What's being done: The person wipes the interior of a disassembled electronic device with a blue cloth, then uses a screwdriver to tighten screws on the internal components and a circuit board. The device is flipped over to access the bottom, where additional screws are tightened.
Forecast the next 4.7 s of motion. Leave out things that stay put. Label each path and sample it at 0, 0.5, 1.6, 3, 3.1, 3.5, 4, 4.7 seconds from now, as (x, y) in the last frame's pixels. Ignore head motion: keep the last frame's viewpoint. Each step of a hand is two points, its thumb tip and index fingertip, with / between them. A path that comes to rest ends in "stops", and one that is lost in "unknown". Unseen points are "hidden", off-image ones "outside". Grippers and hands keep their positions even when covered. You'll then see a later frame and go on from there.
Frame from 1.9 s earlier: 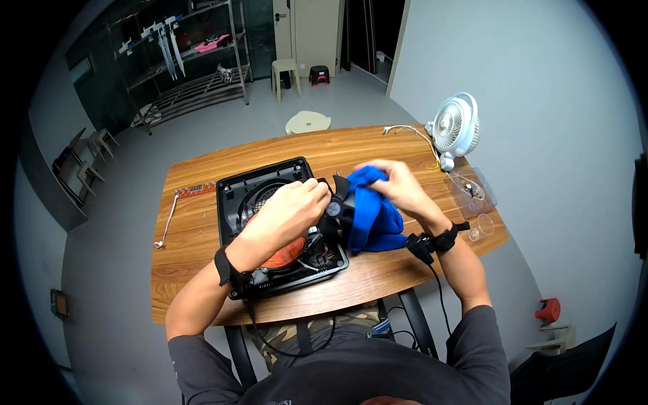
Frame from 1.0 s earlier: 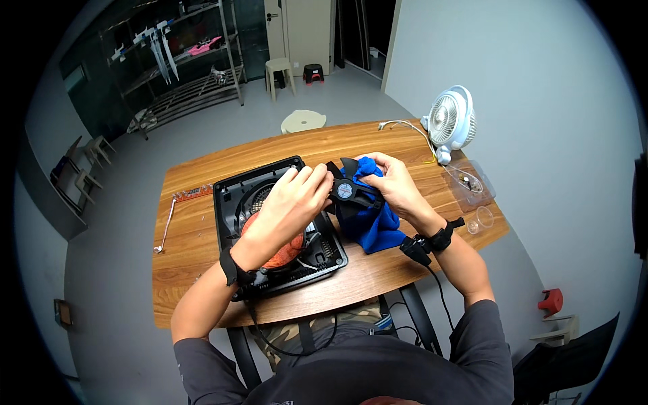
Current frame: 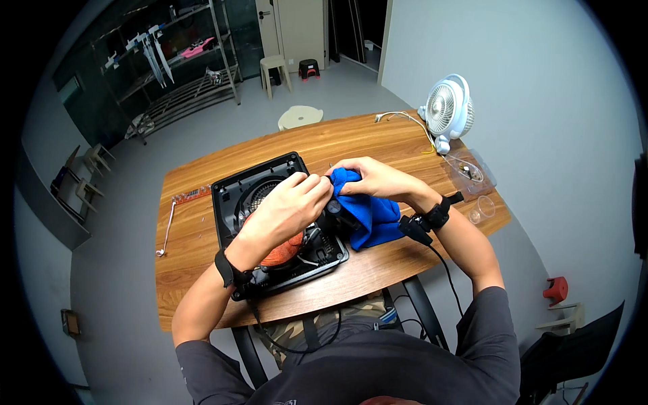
blue cloth: (369, 212) (364, 205) (365, 185) (362, 182) (366, 179) (382, 181) (381, 163) (381, 163)
black cooling fan with bracket: (335, 207) (331, 188) (320, 176) (316, 156) (295, 151) (243, 161) (263, 179) (271, 191)
left hand: (315, 201)/(326, 185) (309, 196)/(314, 172) (301, 189)/(302, 165) (307, 176)/(295, 159) (286, 170)/(275, 154) (235, 174)/(227, 161) (255, 190)/(248, 179) (263, 202)/(255, 191)
right hand: (341, 192)/(327, 179) (353, 158)/(338, 154) (371, 142)/(361, 133) (360, 121)/(359, 119) (374, 116)/(374, 112) (397, 141)/(397, 127) (357, 153)/(353, 140) (300, 188)/(292, 177)

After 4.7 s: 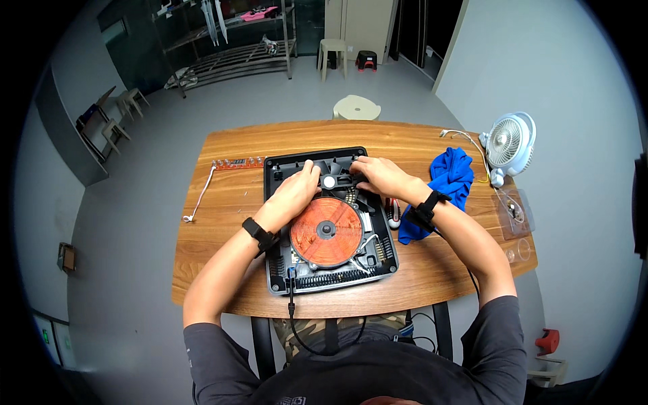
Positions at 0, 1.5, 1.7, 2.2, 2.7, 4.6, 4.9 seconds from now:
left hand: (318, 190)/(313, 177) (291, 200)/(295, 186) (290, 203)/(298, 190) (285, 199)/(298, 191) (281, 197)/(297, 190) (275, 219)/(276, 213) (275, 220)/(276, 214)

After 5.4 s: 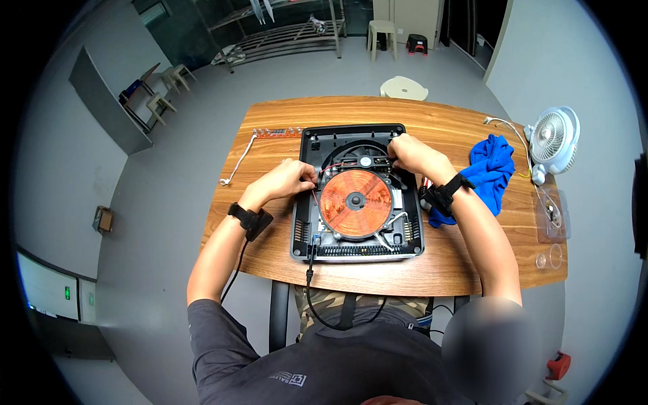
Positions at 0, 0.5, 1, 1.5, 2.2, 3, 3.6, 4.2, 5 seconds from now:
left hand: (311, 186)/(313, 181) (313, 181)/(312, 176) (312, 181)/(311, 176) (316, 182)/(315, 175) (317, 179)/(318, 170) (320, 219)/(318, 215) stops

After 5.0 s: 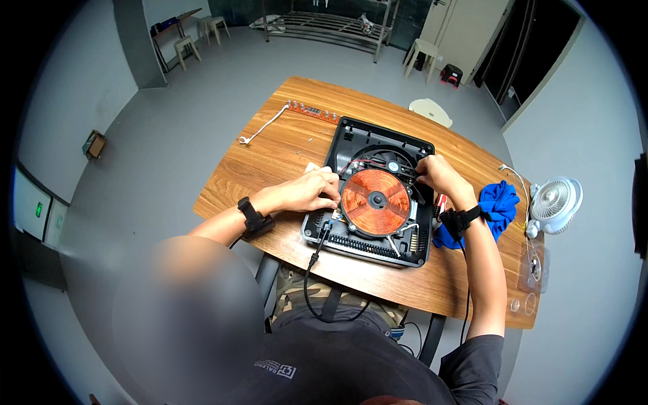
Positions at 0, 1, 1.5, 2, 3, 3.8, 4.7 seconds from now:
left hand: (334, 210)/(333, 207) (329, 189)/(333, 182) (332, 193)/(334, 187) (333, 197)/(333, 193) (332, 202)/(332, 198) (330, 204)/(330, 200) (320, 215)/(328, 207)

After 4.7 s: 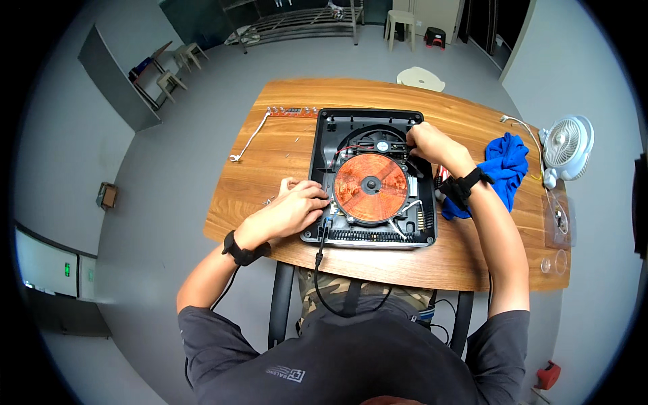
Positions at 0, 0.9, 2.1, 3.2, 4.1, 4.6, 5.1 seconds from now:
red and white screwdriver: (440, 174) (440, 174) (440, 174) (440, 174) (443, 173) (443, 169) (415, 164)
left hand: (320, 212)/(327, 203) (292, 172)/(292, 167) (274, 177)/(277, 170) (288, 153)/(292, 152) (334, 152)/(336, 148) stops
right hand: (416, 154)/(412, 147) (415, 154)/(412, 148) (416, 153)/(411, 147) (416, 151)/(412, 143) (438, 166)/(455, 173) (434, 174)/(443, 183) (427, 176)/(431, 162)

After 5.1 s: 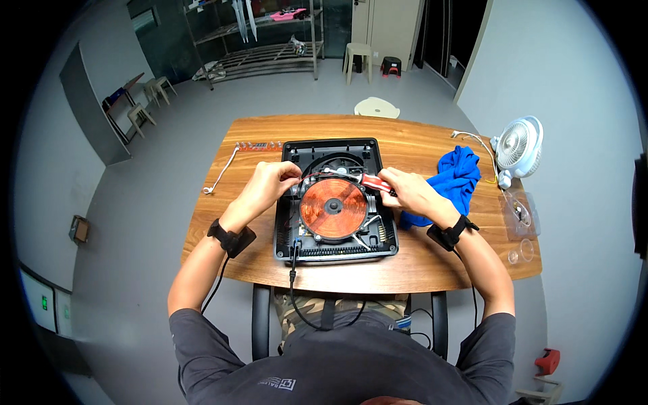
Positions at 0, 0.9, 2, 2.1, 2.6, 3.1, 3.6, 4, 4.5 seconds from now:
red and white screwdriver: (369, 181) (358, 195) (381, 158) (399, 142) (387, 146) (382, 145) (376, 144) stops
small silver screw: hidden (314, 192) (357, 161) (363, 157) (363, 169) (362, 169) hidden hidden hidden
left hand: (297, 180)/(298, 174) (310, 193)/(314, 186) (319, 189)/(322, 167) (331, 189)/(332, 169) (348, 199)/(345, 182) (347, 201)/(344, 183) (348, 202)/(346, 183) (345, 202)/(344, 182) (343, 201)/(344, 181)
right hand: (383, 193)/(384, 180) (375, 203)/(375, 191) (396, 163)/(400, 149) (405, 146)/(411, 133) (393, 150)/(396, 134) (389, 149)/(394, 133) (381, 150)/(388, 134) (367, 127)/(379, 117) (361, 124)/(375, 120)

